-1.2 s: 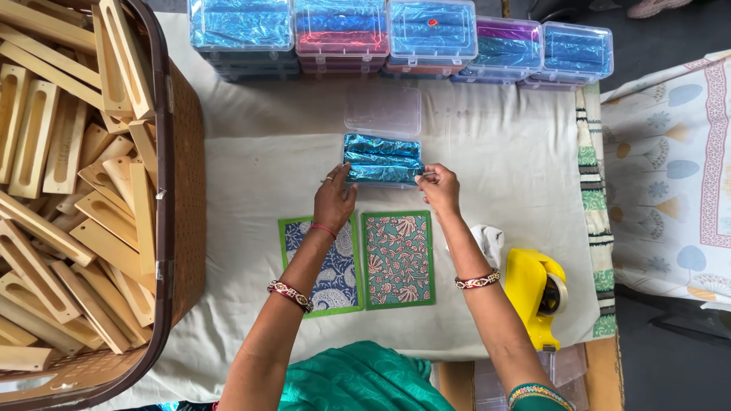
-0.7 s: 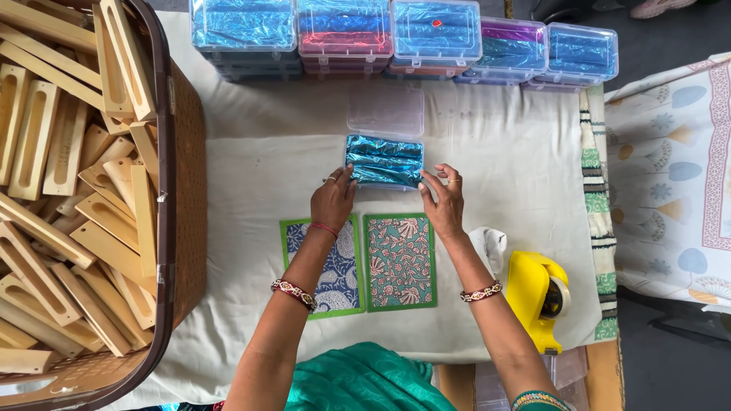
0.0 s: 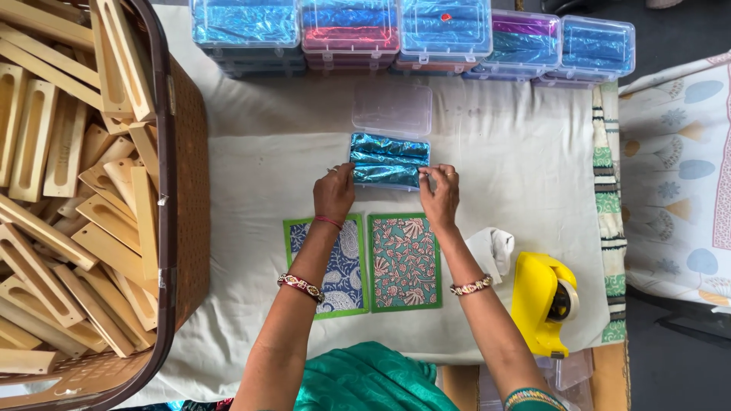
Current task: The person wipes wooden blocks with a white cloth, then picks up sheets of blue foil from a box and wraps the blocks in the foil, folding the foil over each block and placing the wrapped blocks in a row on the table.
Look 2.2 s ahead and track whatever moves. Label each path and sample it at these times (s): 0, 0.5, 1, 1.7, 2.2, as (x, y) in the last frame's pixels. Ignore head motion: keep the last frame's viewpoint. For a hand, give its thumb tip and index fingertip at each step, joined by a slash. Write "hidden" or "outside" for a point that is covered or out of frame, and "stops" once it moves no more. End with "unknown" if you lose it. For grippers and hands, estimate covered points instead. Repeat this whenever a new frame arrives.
left hand: (349, 170)/(352, 165) (338, 177)/(342, 159) (356, 181)/(346, 172) (343, 179)/(369, 160) (348, 182)/(371, 173)
right hand: (422, 176)/(422, 171) (412, 176)/(412, 165) (364, 195)/(360, 175) (420, 183)/(422, 168) (407, 181)/(419, 173)

